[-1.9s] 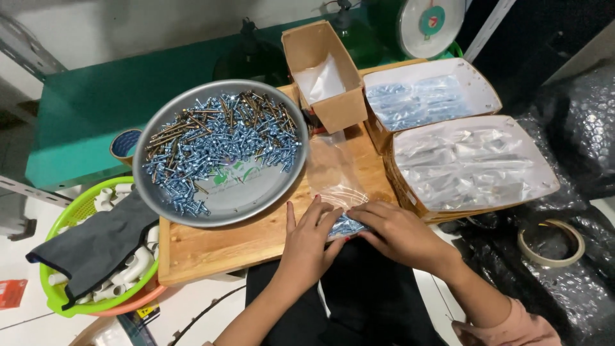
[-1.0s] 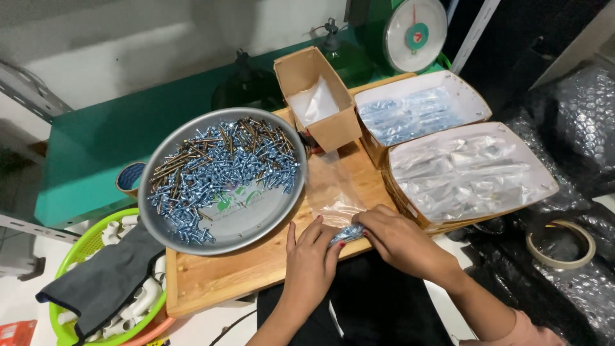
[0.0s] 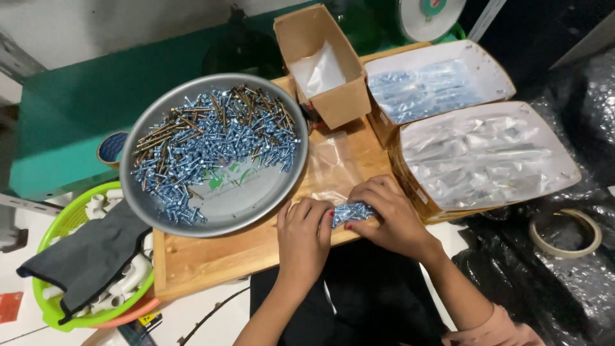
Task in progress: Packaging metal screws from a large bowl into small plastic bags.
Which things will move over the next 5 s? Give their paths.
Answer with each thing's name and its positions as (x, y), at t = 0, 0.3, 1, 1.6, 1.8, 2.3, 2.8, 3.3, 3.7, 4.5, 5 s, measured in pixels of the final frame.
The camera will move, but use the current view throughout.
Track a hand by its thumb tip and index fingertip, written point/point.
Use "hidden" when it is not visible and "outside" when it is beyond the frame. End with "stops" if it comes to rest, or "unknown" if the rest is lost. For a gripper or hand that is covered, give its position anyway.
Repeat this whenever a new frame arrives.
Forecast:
clear plastic bag filled with blue screws: (344, 199) (340, 202) (345, 201) (342, 205) (346, 206) (348, 205) (344, 208) (346, 205) (345, 212) (346, 215) (349, 209)
left hand: (332, 213)/(333, 209) (340, 231)/(334, 209) (342, 218)/(338, 213) (334, 221)/(336, 217) (329, 218)/(338, 204) (340, 225)/(338, 209) (346, 229)/(337, 213) (340, 219)/(332, 222) (326, 207)/(324, 193) (315, 198)/(315, 193) (348, 230)/(345, 213)
right hand: (346, 223)/(349, 204) (349, 223)/(344, 204) (362, 205)/(351, 206) (358, 210)/(350, 212) (356, 209)/(354, 214) (351, 224)/(346, 208) (364, 203)/(359, 207) (361, 193)/(364, 198) (352, 194)/(358, 200) (356, 195)/(362, 204) (361, 191)/(370, 198)

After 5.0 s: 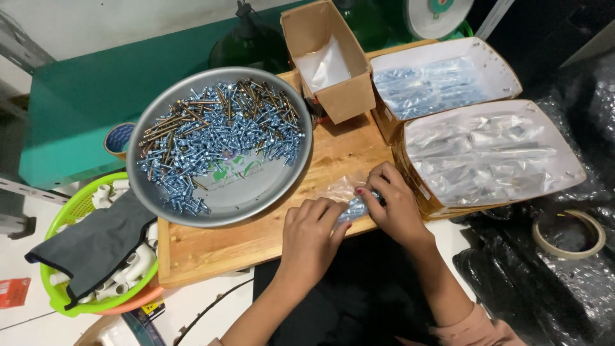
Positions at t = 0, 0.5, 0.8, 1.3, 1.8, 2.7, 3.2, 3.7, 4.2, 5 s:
clear plastic bag filled with blue screws: (351, 204) (351, 209) (346, 205) (344, 202) (348, 209) (410, 73) (398, 81) (398, 83) (402, 85) (407, 88)
left hand: (349, 225)/(347, 207) (352, 224)/(342, 205) (349, 218)/(336, 206) (337, 203)/(332, 187) (336, 211)/(339, 205) (386, 70)/(389, 69) (377, 77)/(379, 78) (377, 85)/(380, 82) (385, 97)/(383, 91) (410, 98)/(387, 90)
right hand: (362, 186)/(372, 194) (353, 212)/(352, 202) (355, 209)/(347, 198) (356, 194)/(350, 191) (360, 206)/(360, 204) (420, 72)/(408, 67) (407, 81)/(402, 79) (413, 79)/(409, 80) (418, 87)/(413, 82) (420, 95)/(413, 88)

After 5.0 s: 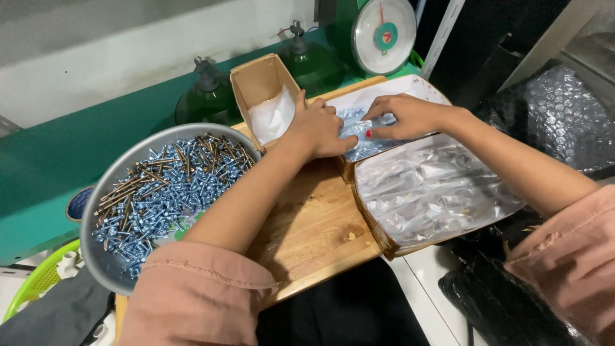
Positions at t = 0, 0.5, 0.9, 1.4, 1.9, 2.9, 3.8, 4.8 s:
clear plastic bag filled with blue screws: (355, 128) (346, 119) (342, 122) hidden hidden hidden hidden hidden
small clear plastic bag: hidden hidden (282, 111) (287, 111) (286, 108) outside outside (225, 340)
left hand: (358, 137)/(339, 130) (318, 92)/(312, 87) (271, 115)/(268, 113) (273, 140)/(275, 131) (259, 102)/(272, 101) outside outside (199, 326)/(221, 317)
right hand: (366, 135)/(361, 126) (350, 113)/(350, 117) (353, 115)/(341, 113) (279, 93)/(280, 94) (307, 84)/(291, 82) outside outside (171, 224)/(154, 215)

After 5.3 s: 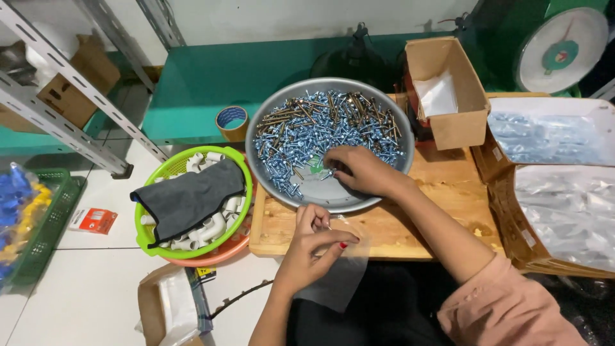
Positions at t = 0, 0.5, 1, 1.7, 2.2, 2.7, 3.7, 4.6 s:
small blue screw: (328, 174) (337, 221) hidden hidden hidden hidden hidden hidden
left hand: (345, 239)/(357, 239) (343, 244)/(355, 243) (340, 246)/(352, 250) (339, 247)/(351, 249) (339, 243)/(346, 247) (342, 245)/(347, 251) (340, 244)/(345, 250) (336, 242)/(341, 247)
right hand: (335, 175)/(326, 169) (342, 225)/(338, 220) (337, 195)/(335, 196) (331, 183)/(313, 171) (344, 227)/(339, 221) (338, 167)/(330, 154) (335, 189)/(323, 181) (323, 165)/(310, 160)

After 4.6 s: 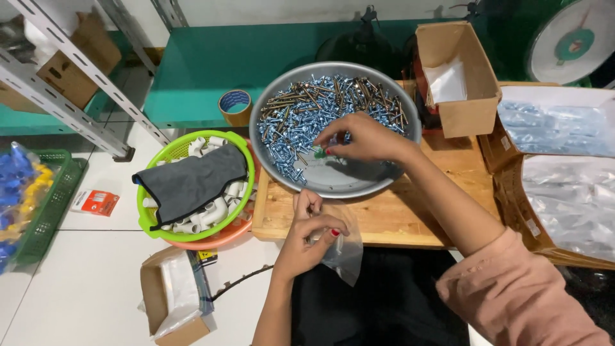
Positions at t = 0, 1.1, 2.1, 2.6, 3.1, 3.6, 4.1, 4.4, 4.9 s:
small blue screw: hidden (332, 159) (336, 191) hidden hidden hidden hidden hidden hidden
small blue screw: hidden hidden hidden hidden hidden hidden (319, 162) (326, 172) hidden
right hand: (329, 150)/(315, 146) (343, 159)/(335, 160) (350, 184)/(339, 189) (331, 158)/(323, 147) (340, 209)/(340, 206) (318, 160)/(315, 153) (328, 160)/(325, 160) (330, 167)/(322, 166) (323, 163)/(318, 159)

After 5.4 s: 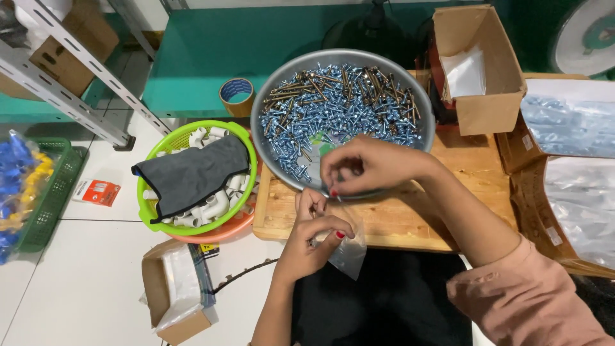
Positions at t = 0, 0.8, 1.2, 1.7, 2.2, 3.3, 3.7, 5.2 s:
left hand: (346, 228)/(351, 234) (347, 229)/(352, 236) (345, 228)/(351, 234) (345, 229)/(353, 235) (346, 229)/(352, 236) (338, 240)/(348, 246) (359, 243)/(368, 246) (350, 235)/(353, 239)
right hand: (336, 193)/(327, 191) (330, 163)/(322, 160) (330, 179)/(324, 182) (330, 179)/(322, 179) (323, 140)/(311, 122) (326, 141)/(321, 138) (334, 139)/(332, 140) (333, 141)/(322, 133)

